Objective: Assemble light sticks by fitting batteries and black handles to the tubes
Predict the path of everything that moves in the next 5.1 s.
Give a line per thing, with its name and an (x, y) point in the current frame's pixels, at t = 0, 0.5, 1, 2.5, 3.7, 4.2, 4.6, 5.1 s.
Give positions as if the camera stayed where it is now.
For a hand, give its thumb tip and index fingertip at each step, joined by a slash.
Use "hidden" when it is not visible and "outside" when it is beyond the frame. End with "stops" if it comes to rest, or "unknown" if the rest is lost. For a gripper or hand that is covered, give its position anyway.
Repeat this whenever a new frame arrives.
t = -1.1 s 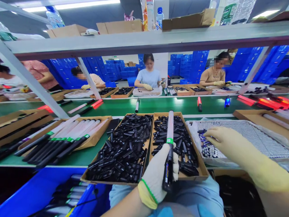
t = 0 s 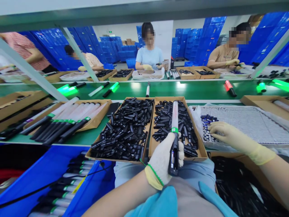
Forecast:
light stick with black handle: (174, 137) (171, 134) (170, 133) (174, 138) (141, 137) (98, 137) (57, 138) (99, 141)
small blue battery: hidden hidden hidden hidden (140, 163) (103, 154) (60, 160) (100, 163)
left hand: (173, 133)/(181, 135) (172, 131)/(178, 133) (169, 131)/(176, 134) (173, 134)/(181, 138) (141, 135)/(147, 138) (96, 134)/(105, 131) (57, 136)/(70, 132) (96, 139)/(108, 136)
right hand: (212, 133)/(212, 136) (173, 142)/(174, 142) (181, 159)/(174, 151) (211, 136)/(210, 139) (145, 172)/(139, 159) (141, 135)/(138, 137) (155, 125)/(156, 124) (139, 131)/(137, 132)

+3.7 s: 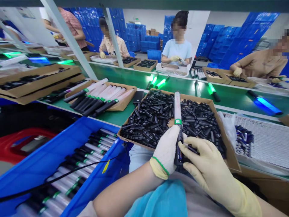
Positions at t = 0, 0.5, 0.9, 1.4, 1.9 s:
light stick with black handle: (178, 128) (137, 117) (109, 109) (137, 122) (153, 126)
small blue battery: (180, 152) (140, 134) (109, 129) (136, 141) (152, 145)
left hand: (178, 126)/(184, 130) (137, 114)/(144, 114) (109, 107)/(119, 106) (135, 119)/(144, 119) (152, 123)/(159, 126)
right hand: (187, 162)/(179, 147) (165, 127)/(161, 127) (184, 120)/(184, 119) (167, 122)/(164, 122) (172, 128)/(165, 125)

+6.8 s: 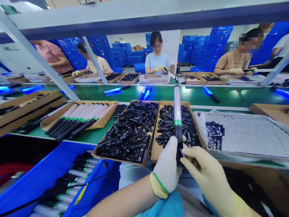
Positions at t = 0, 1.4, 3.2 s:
light stick with black handle: (178, 125) (174, 130) (172, 136)
small blue battery: (182, 154) (172, 153) hidden
left hand: (174, 137)/(184, 137) (169, 138)/(181, 139) (168, 137)/(177, 142)
right hand: (183, 158)/(182, 154) (212, 135)/(206, 133) unknown

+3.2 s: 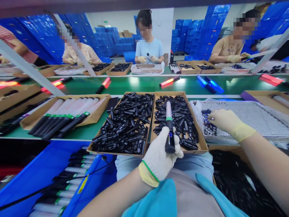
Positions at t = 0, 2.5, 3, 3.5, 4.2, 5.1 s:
light stick with black handle: (169, 125) (130, 135) (135, 135) (137, 133) (142, 129) (64, 126)
small blue battery: hidden (126, 146) (138, 151) (143, 148) (144, 150) (77, 142)
left hand: (166, 127)/(175, 131) (127, 140)/(138, 142) (133, 149)/(135, 146) (136, 147)/(138, 144) (138, 143)/(148, 145) (64, 132)/(78, 127)

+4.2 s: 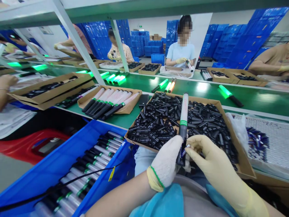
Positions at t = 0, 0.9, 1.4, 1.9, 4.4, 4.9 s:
light stick with black handle: (183, 128) (123, 109) (148, 114) (171, 119) hidden hidden
black battery cover: hidden hidden (164, 134) (178, 138) hidden hidden
small blue battery: (186, 149) (129, 125) (151, 133) (171, 141) hidden hidden
left hand: (179, 140)/(187, 145) (123, 114)/(132, 112) unknown
right hand: (188, 148)/(186, 144) (157, 139)/(155, 140) (168, 135)/(162, 129) (178, 139)/(174, 127) unknown

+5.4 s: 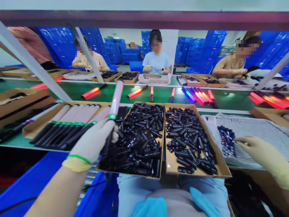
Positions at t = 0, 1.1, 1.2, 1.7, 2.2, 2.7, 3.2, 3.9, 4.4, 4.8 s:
light stick with black handle: (112, 118) (196, 155) (195, 156) (194, 156) (197, 157) (195, 157) (191, 155) (193, 158) (189, 154) (192, 156)
small blue battery: hidden hidden hidden (216, 171) (208, 183) (203, 186) (193, 180) (195, 186) hidden hidden
small blue battery: hidden hidden hidden hidden hidden hidden outside (203, 189) (191, 173) (193, 178)
left hand: (116, 124)/(118, 129) (196, 148)/(204, 151) (194, 149)/(202, 151) (190, 147)/(200, 151) (192, 147)/(203, 152) (190, 148)/(202, 156) (187, 148)/(197, 151) (190, 152)/(200, 156) (186, 149)/(196, 151) (192, 150)/(198, 151)
right hand: (237, 140)/(234, 142) (218, 138)/(220, 138) (221, 136)/(222, 137) (231, 172)/(220, 168) (228, 201)/(208, 193) (225, 189)/(207, 186) outside/(216, 214) (213, 195)/(201, 182) (208, 200)/(197, 178) (223, 138)/(223, 142)

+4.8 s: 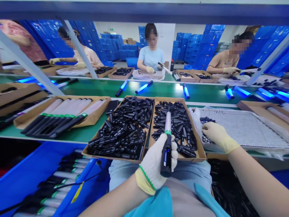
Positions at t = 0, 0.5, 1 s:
light stick with black handle: (167, 141) (164, 140) (143, 138)
small blue battery: hidden (171, 158) (145, 159)
left hand: (167, 135)/(174, 137) (164, 133)/(171, 140) (140, 132)/(147, 133)
right hand: (205, 129)/(205, 132) (172, 157)/(170, 153) (159, 162)/(148, 149)

